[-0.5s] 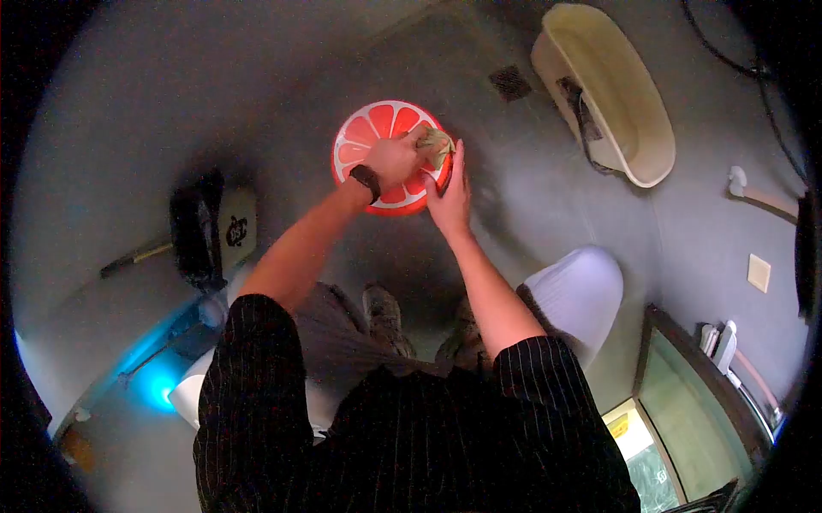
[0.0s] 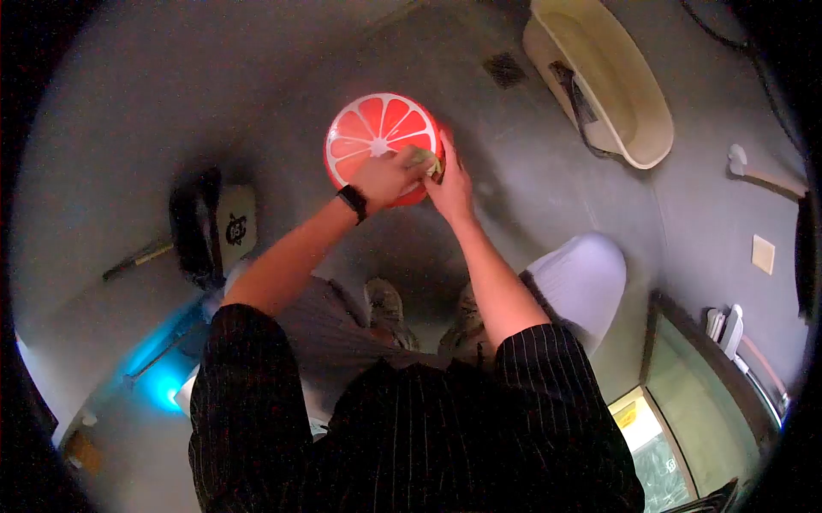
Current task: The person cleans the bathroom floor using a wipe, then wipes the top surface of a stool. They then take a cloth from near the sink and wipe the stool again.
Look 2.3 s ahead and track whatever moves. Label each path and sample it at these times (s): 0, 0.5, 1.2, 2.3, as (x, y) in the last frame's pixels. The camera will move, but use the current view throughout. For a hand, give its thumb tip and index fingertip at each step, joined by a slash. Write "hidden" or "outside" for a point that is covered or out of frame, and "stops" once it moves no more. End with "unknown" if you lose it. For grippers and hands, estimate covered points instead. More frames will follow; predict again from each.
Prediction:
crumpled yellow-green cloth: (426, 163) (426, 168) (425, 168) (391, 199)
left hand: (416, 183)/(431, 161) (414, 186)/(429, 161) (414, 190)/(430, 171) (378, 215)/(407, 197)
right hand: (425, 176)/(447, 131) (419, 187)/(436, 134) (442, 152)/(434, 136) (437, 161)/(433, 136)

